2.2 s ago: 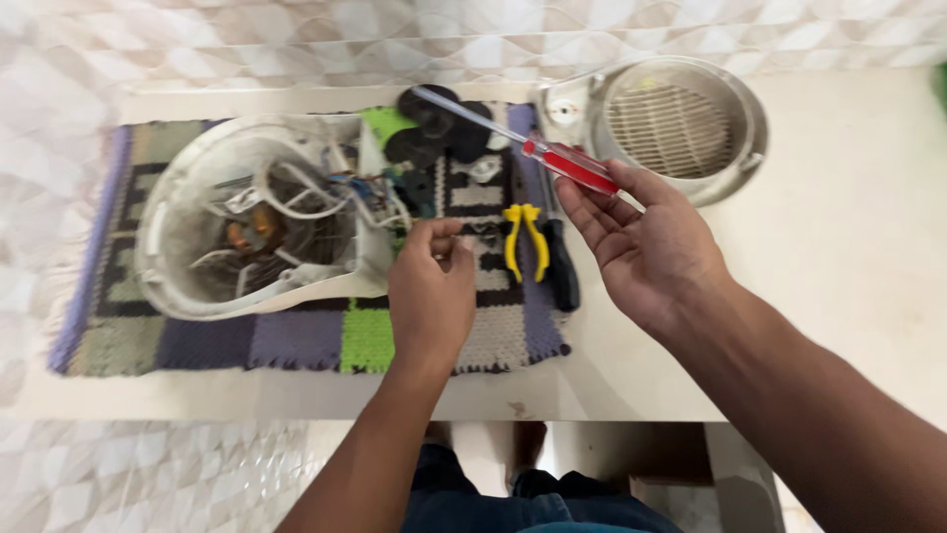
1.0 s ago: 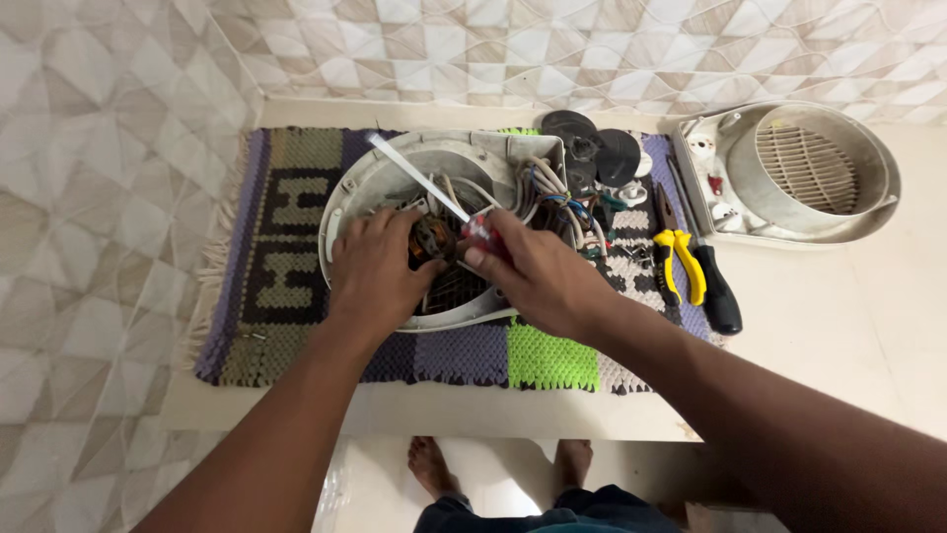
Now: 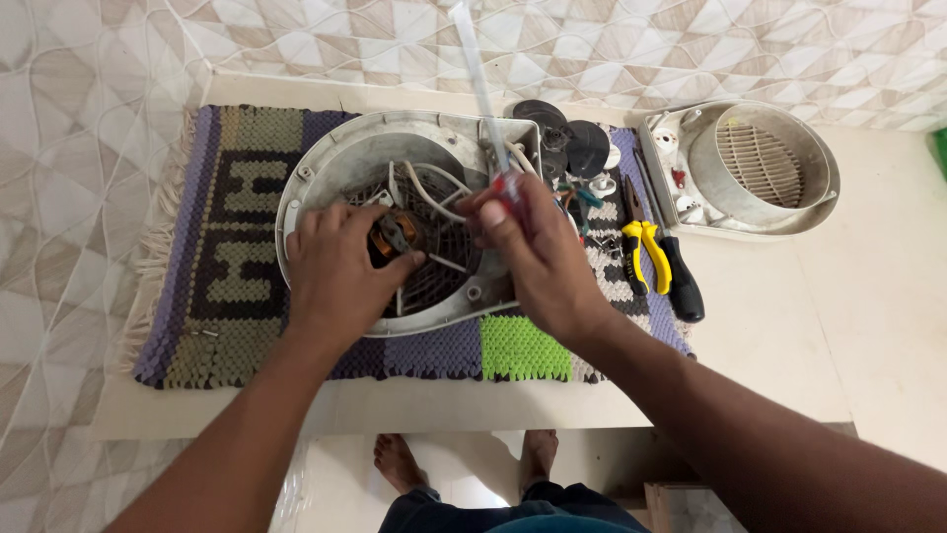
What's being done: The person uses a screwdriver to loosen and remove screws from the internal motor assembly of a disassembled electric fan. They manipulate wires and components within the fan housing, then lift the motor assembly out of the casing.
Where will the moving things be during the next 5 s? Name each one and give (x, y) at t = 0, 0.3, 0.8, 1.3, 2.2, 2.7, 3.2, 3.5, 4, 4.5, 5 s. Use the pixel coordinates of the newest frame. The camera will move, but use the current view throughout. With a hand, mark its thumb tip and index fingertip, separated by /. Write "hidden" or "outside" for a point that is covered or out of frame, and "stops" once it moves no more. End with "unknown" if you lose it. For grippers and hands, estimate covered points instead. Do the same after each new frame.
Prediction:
red-handled screwdriver: (500, 163) (579, 159) (540, 168) (573, 178) (578, 170) (604, 181) (622, 203) (608, 197) (605, 193) (602, 187) (600, 186)
fan motor with wire coil frame: (392, 235) (383, 221) (346, 219) (373, 185) (387, 118) (400, 112) (331, 127) (311, 151) (317, 170) (317, 184) (317, 184)
white fan housing with rear grille: (410, 222) (419, 230) (420, 232) stops
left hand: (421, 263)/(379, 212) (402, 249)/(370, 205) (332, 187)/(364, 200) (325, 166)/(347, 190) (332, 100)/(395, 136) (323, 114)/(402, 123) (242, 144)/(319, 132) (211, 142)/(298, 155) (242, 159)/(261, 187) (243, 220)/(248, 222) (241, 246)/(244, 248)
right hand: (491, 209)/(480, 210) (554, 186)/(538, 189) (513, 198)/(512, 212) (540, 177)/(520, 198) (553, 167)/(515, 180) (577, 177)/(539, 186) (596, 199)/(554, 206) (584, 204)/(547, 212) (579, 199)/(548, 208) (574, 194)/(543, 205) (570, 195)/(543, 206)

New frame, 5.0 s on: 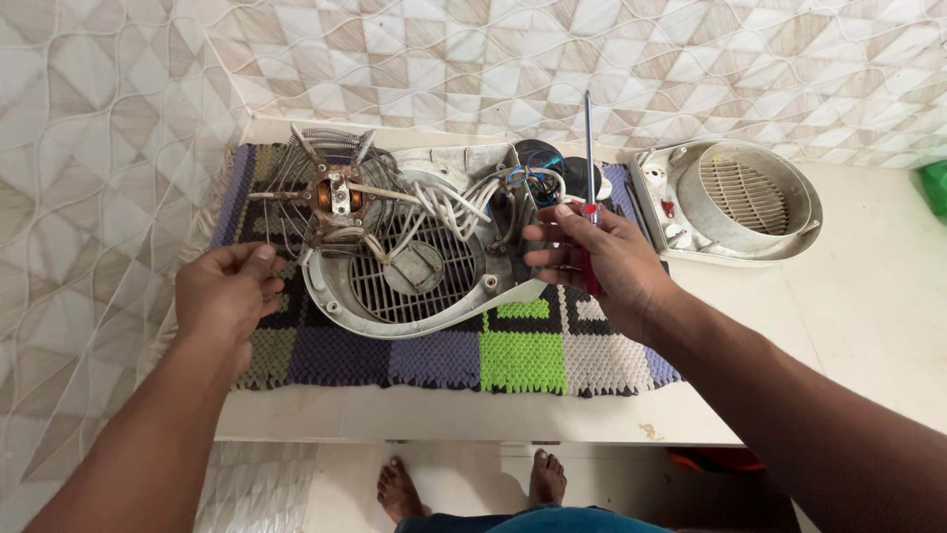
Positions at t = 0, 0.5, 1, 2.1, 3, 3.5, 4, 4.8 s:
red-handled screwdriver: (590, 200) (592, 201) (611, 200) (633, 243) (664, 225) (644, 236) (656, 226) (653, 208)
bundle of colored wires with connectors: (527, 181) (527, 181) (527, 181) (527, 181) (564, 203) (558, 208) (557, 214) (564, 202)
small metal thermostat: hidden hidden hidden (585, 255) (614, 244) (601, 251) (619, 252) (606, 225)
left hand: (271, 254)/(273, 256) (269, 245)/(277, 253) (289, 245)/(270, 242) (452, 205)/(477, 244) (589, 216)/(593, 194) (589, 232)/(594, 222) (590, 232)/(586, 224) (601, 197)/(593, 199)
right hand: (564, 207)/(541, 219) (566, 210)/(543, 219) (582, 207)/(558, 215) (618, 241)/(588, 245) (646, 218)/(612, 236) (618, 237)/(601, 245) (626, 234)/(617, 243) (618, 218)/(608, 222)

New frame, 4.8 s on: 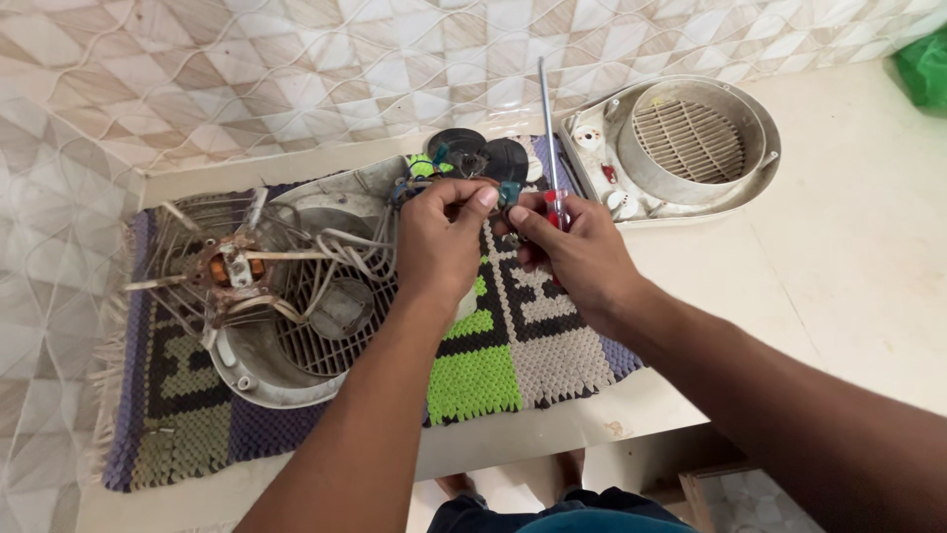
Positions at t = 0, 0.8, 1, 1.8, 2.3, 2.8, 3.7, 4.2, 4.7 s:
red-handled screwdriver: (553, 190) (529, 169) (548, 189) (534, 189) (548, 178) (550, 177) (591, 232) (566, 217) (499, 226)
bundle of colored wires with connectors: (473, 192) (467, 174) (475, 186) (467, 191) (473, 195) (471, 193) (455, 208) (462, 217) (459, 228)
small metal thermostat: (507, 219) (502, 211) (505, 230) (509, 210) (511, 196) (513, 193) (567, 249) (533, 228) hidden
left hand: (495, 190)/(491, 191) (478, 172)/(473, 193) (479, 173)/(473, 201) (497, 183)/(484, 222) (493, 184)/(493, 216) (493, 181)/(492, 218) (498, 226)/(477, 247) (509, 252)/(490, 263) (422, 232)/(438, 247)
right hand: (516, 210)/(510, 214) (503, 195)/(500, 210) (513, 207)/(504, 226) (496, 224)/(505, 192) (506, 198)/(517, 198) (511, 194)/(521, 197) (569, 248)/(581, 254) (542, 222)/(549, 231) (489, 212)/(478, 230)

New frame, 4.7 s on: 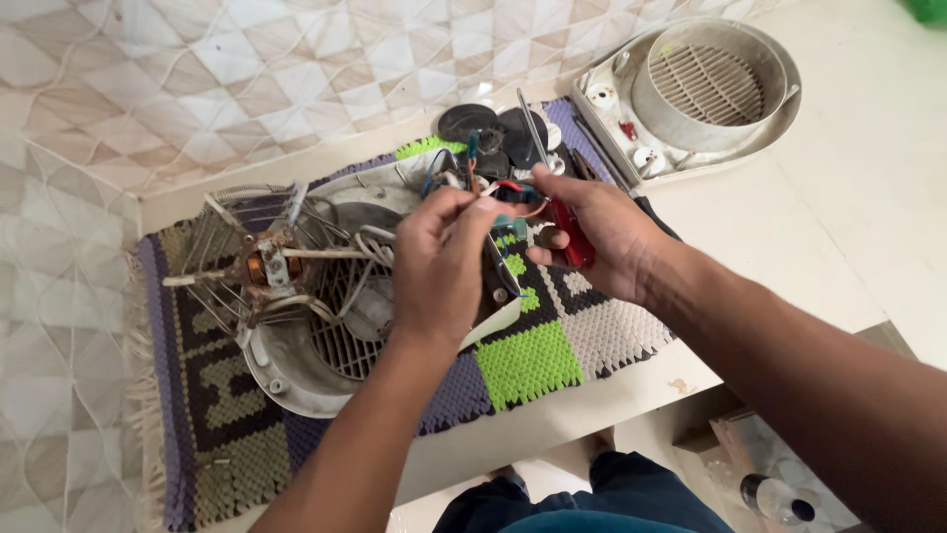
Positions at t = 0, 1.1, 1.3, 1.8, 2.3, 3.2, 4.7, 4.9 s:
red-handled screwdriver: (552, 190) (558, 146) (554, 139) (568, 144) (563, 130) (578, 125) (560, 128) (557, 122)
bundle of colored wires with connectors: (500, 200) (496, 222) (495, 218) (503, 207) (514, 211) (555, 205) (526, 225) (535, 212)
black rotary switch: hidden (506, 188) (503, 185) (507, 174) (509, 175) (519, 146) (528, 152) (529, 143)
left hand: (488, 203)/(504, 216) (497, 170)/(510, 163) (490, 165)/(505, 157) (508, 155)/(516, 144) (501, 152)/(512, 142) (558, 156)/(533, 134) (518, 153)/(510, 148) (528, 145)/(518, 138)
right hand: (541, 176)/(528, 197) (530, 178)/(529, 176) (525, 172)/(523, 172) (526, 172)/(525, 158) (533, 167)/(524, 159) (551, 154)/(543, 164) (540, 136)/(512, 139) (542, 151)/(515, 144)

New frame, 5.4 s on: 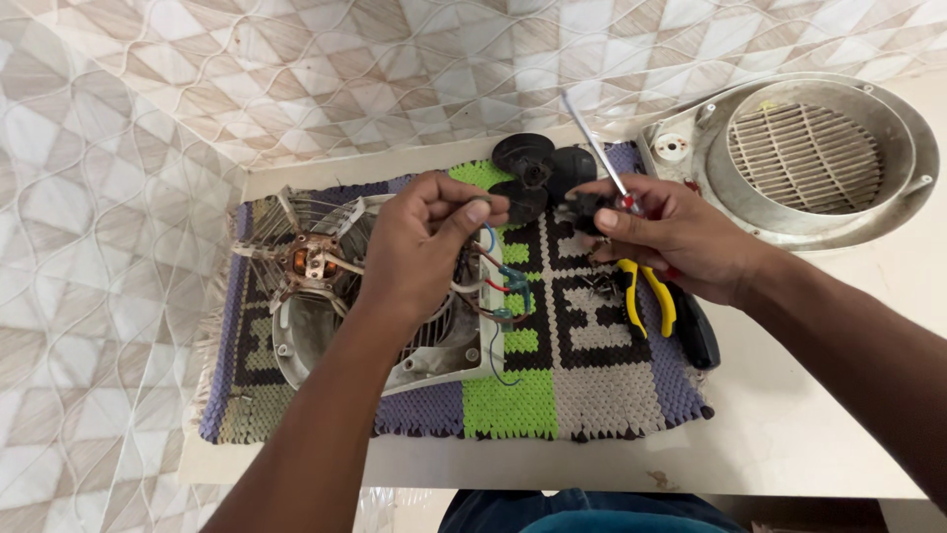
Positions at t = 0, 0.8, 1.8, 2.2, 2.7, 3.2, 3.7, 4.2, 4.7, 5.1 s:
red-handled screwdriver: (623, 194) (649, 222) (573, 222) (608, 197) (575, 208) (518, 194) (518, 229) (465, 186) (454, 210) (457, 210)
bundle of colored wires with connectors: (500, 284) (500, 284) (505, 262) (466, 225) (474, 232) (451, 230) (441, 242) (448, 271) stops
black rotary switch: (586, 212) (621, 236) hidden hidden hidden hidden (627, 222) stops
left hand: (482, 201)/(483, 196) (500, 226)/(497, 196) (488, 223)/(480, 216) (447, 207)/(447, 234) (417, 239)/(425, 240) (463, 223)/(446, 220) (422, 246)/(408, 242) (440, 294)/(431, 255) (438, 299)/(428, 257) (440, 303)/(428, 256)
right hand: (604, 217)/(578, 203) (626, 244)/(639, 222) (559, 266)/(543, 226) (586, 202)/(576, 202) (553, 223)/(542, 204) (504, 223)/(477, 194) (492, 242)/(479, 233) (452, 199)/(437, 185) (454, 230)/(435, 213) (454, 227)/(435, 210)

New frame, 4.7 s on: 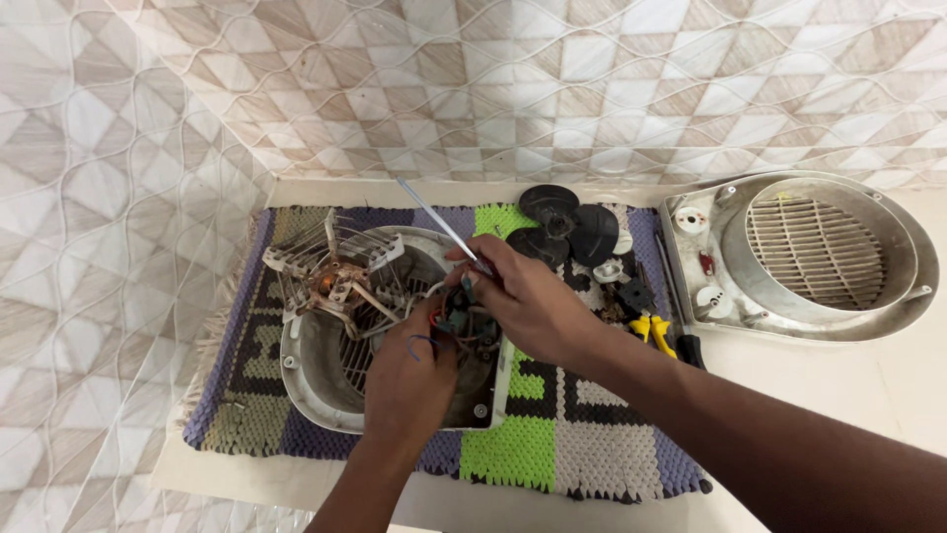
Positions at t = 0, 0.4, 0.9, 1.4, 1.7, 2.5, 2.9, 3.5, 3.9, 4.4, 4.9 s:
red-handled screwdriver: (473, 258) (476, 258) (482, 256) (445, 214) (353, 321) (371, 334) (363, 339) (357, 336) (364, 337) stops
fan motor with wire coil frame: (339, 284) (339, 284) (339, 284) (325, 288) (318, 291) (312, 288) (311, 292) (302, 290) stops
bundle of colored wires with connectors: (460, 315) (463, 315) (460, 313) (441, 278) stops
left hand: (443, 341)/(438, 297) (444, 344)/(439, 297) (427, 312)/(421, 273) (298, 320)/(236, 285) (324, 311)/(267, 266) (318, 311)/(270, 286) (321, 320)/(270, 299) (323, 319)/(270, 297) stops
right hand: (471, 277)/(454, 257) (472, 274)/(455, 255) (479, 277)/(466, 255) (433, 236)/(421, 198) (351, 341)/(362, 308) (369, 357)/(385, 322) (362, 365)/(377, 325) (368, 352)/(368, 327) (378, 357)/(375, 331) (387, 352)/(374, 326) (389, 341)/(375, 325)

